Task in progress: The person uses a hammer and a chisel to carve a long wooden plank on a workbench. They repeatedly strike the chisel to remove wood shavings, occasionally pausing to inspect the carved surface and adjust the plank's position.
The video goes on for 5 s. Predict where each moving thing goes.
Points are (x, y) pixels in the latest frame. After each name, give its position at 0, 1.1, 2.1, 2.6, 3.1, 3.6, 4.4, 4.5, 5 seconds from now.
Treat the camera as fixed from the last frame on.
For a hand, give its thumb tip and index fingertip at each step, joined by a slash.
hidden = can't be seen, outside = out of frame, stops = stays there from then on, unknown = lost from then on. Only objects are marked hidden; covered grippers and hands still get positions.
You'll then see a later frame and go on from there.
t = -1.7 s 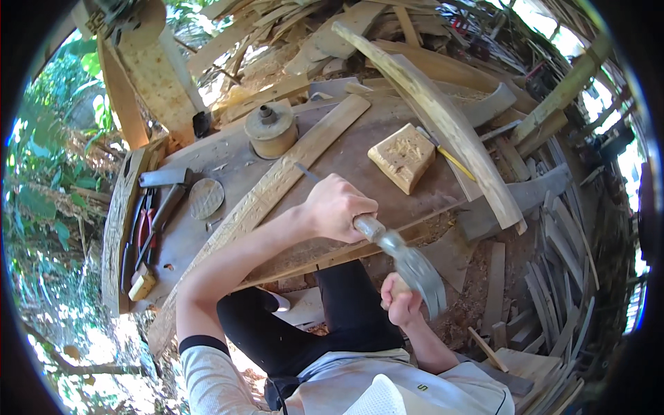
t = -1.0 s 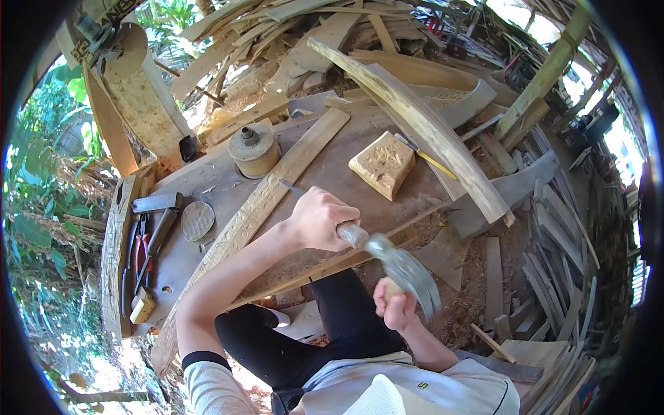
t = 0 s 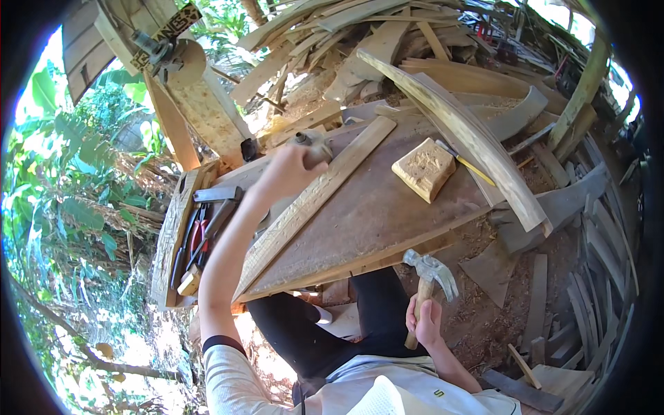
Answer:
claw hammer with wooden handle: (425, 289) (404, 297) (405, 298) (411, 294) (436, 279) (492, 287) (447, 281) (456, 312) (451, 314)
wood-handled chisel: (296, 166) (305, 190) (291, 209) (352, 221) (381, 204) (379, 203) (378, 202) (381, 205) (379, 208)
left hand: (323, 166)/(313, 166) (331, 186)/(323, 174) (318, 201)/(309, 189) (385, 227)/(376, 220) (418, 216)/(396, 215) (404, 215)/(400, 211) (402, 215)/(396, 211) (403, 219)/(397, 216) (401, 221)/(395, 217)
right hand: (429, 300)/(410, 310) (405, 306)/(394, 317) (409, 307)/(396, 316) (415, 301)/(401, 312) (439, 291)/(422, 298) (486, 310)/(463, 283) (444, 308)/(432, 288) (442, 322)/(430, 294) (436, 313)/(426, 297)

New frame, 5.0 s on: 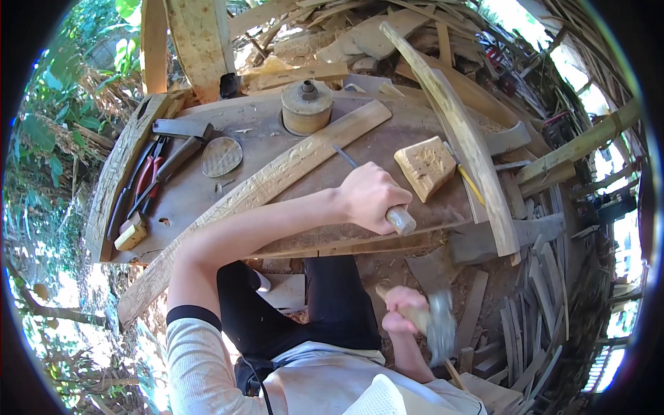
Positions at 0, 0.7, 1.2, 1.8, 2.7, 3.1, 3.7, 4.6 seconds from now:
claw hammer with wooden handle: (421, 319) (419, 316) (408, 315) (417, 278) (377, 288) (352, 299) (345, 298) (362, 296)
wood-handled chisel: (373, 192) (369, 190) (366, 189) (364, 185) (334, 105) (286, 141) (280, 156) (275, 162)
left hand: (393, 213)/(389, 207) (385, 213)/(385, 206) (384, 211)/(383, 204) (383, 211)/(383, 205) (374, 102)/(357, 119) (315, 149)/(319, 140) (308, 171)/(330, 140) (304, 177)/(330, 139)
right hand: (410, 317)/(395, 295) (404, 304)/(392, 303) (388, 297)/(386, 299) (409, 296)/(396, 285) (373, 296)/(373, 297) (354, 310)/(359, 305) (348, 313)/(353, 304) (357, 310)/(355, 310)

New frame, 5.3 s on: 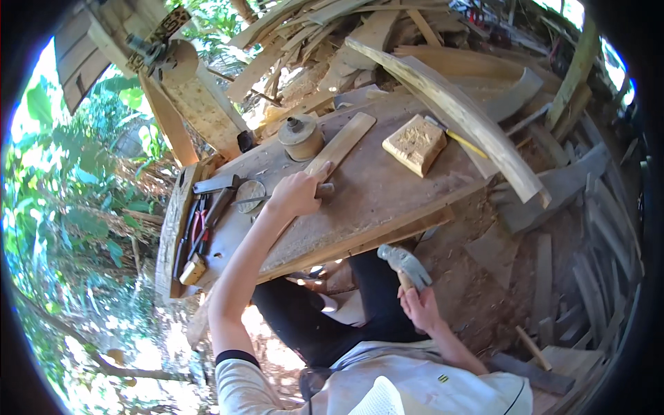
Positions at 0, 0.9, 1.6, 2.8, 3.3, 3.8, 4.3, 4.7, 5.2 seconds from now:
claw hammer with wooden handle: (408, 282) (406, 279) (423, 269) (435, 263) (444, 295) (437, 277) (432, 259) (437, 282) (431, 274)
wood-handled chisel: (287, 195) (291, 199) (365, 195) (356, 189) stops
left hand: (309, 202)/(327, 163) (316, 202)/(328, 162) (389, 213)/(385, 206) (380, 204)/(372, 197) (376, 197)/(366, 191) (375, 199)/(365, 190) (375, 203)/(364, 192) stops
right hand: (405, 288)/(398, 298) (408, 287)/(399, 296) (426, 279)/(412, 287) (422, 270)/(421, 274) (422, 290)/(426, 288) (418, 276)/(414, 272) (431, 277)/(420, 260) (423, 291)/(416, 268) (421, 280)/(413, 265)

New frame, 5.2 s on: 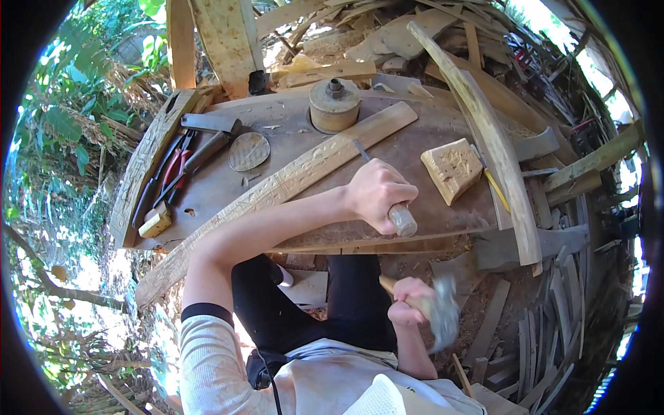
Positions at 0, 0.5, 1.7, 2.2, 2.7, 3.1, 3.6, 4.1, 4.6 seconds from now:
claw hammer with wooden handle: (423, 305) (410, 286) (408, 298) (401, 299) (409, 295) (402, 299) (412, 235) (419, 190) (466, 168)
wood-handled chisel: (381, 190) (382, 190) (384, 103) (322, 162) (319, 169) (245, 186) (196, 170) (199, 204) (199, 204)
round sanding disc: (248, 151) (248, 151) (248, 151) (248, 151) (248, 151) (248, 151) (248, 151) (255, 153) (281, 191)
left hand: (396, 219)/(392, 201) (395, 216)/(391, 202) (352, 100)/(348, 101) (351, 160)/(351, 136) (358, 166)/(351, 137) (296, 154)/(277, 142) (240, 164)/(229, 152) (244, 165)/(245, 162) (254, 201)/(258, 199)
right hand: (414, 309)/(406, 287) (405, 301)/(396, 290) (398, 298)/(389, 299) (398, 300)/(389, 302) (411, 301)/(396, 302) (402, 302)/(391, 298) (408, 237)/(409, 212) (414, 189)/(429, 149) (458, 159)/(469, 134)

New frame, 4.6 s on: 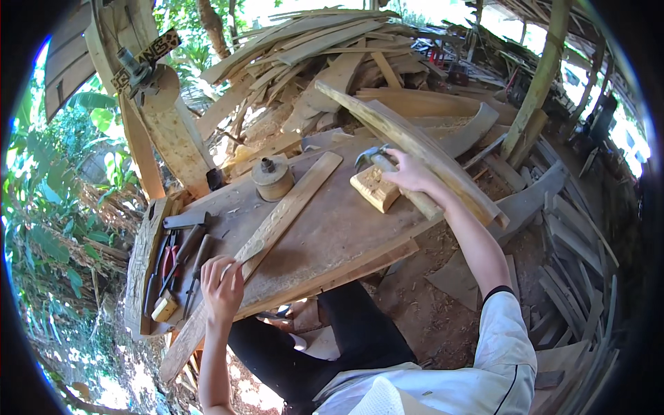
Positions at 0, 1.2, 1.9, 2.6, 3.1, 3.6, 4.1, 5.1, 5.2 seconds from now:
claw hammer with wooden handle: (397, 178) (393, 170) (383, 169) stops
long carved wooden plank: (254, 252) (254, 252) (254, 252) (254, 252) (241, 265) (239, 265) (238, 281) (226, 317) (228, 314)
round sanding disc: (249, 252) (261, 270) (260, 271) (313, 249) (322, 219) (381, 190) (388, 197) (274, 251) (270, 261)
left hand: (235, 269)/(237, 265) (241, 289)/(244, 285) (246, 290)/(246, 287) (199, 359)/(216, 338) (173, 365)/(175, 349) (168, 368)/(167, 352) outside/(132, 393) outside outside
right hand: (384, 175)/(387, 151) (405, 197)/(406, 170) (402, 187)/(400, 166) (315, 250)/(305, 239) (326, 224)/(321, 210) (385, 195)/(380, 186) (387, 204)/(382, 189) (287, 260)/(273, 246) (288, 264)/(273, 252)

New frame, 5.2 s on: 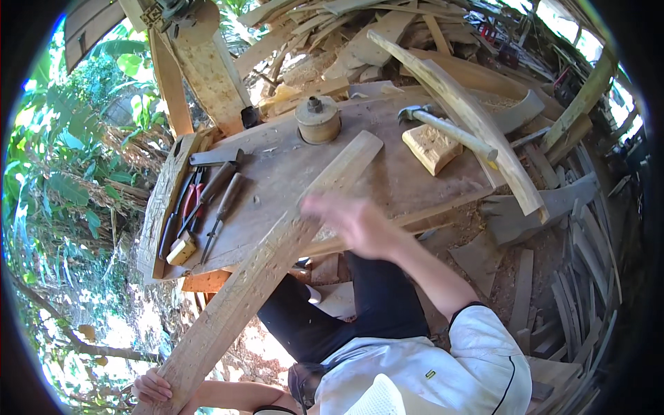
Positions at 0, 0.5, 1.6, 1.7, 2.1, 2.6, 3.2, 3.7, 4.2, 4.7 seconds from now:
long carved wooden plank: (262, 268) (260, 266) (260, 266) (261, 266) (254, 270) (261, 266) (276, 254) (272, 261) (261, 268) (241, 295)
round sanding disc: (311, 207) hidden (304, 204) (302, 214) (294, 239) (300, 234) (314, 196) (322, 188) (317, 182) (343, 167)
left hand: outside/(150, 399) outside outside outside/(144, 414) outside/(148, 404) outside/(149, 407) outside/(149, 402) outside/(143, 402) outside/(145, 410) outside/(138, 409)
right hand: (327, 213)/(314, 198) (285, 214)/(270, 196) (318, 207)/(306, 191) (320, 213)/(306, 197) (304, 256)/(283, 236) (309, 243)/(289, 232) (320, 212)/(302, 192) (327, 194)/(316, 177) (322, 189)/(313, 174) (345, 177)/(338, 164)

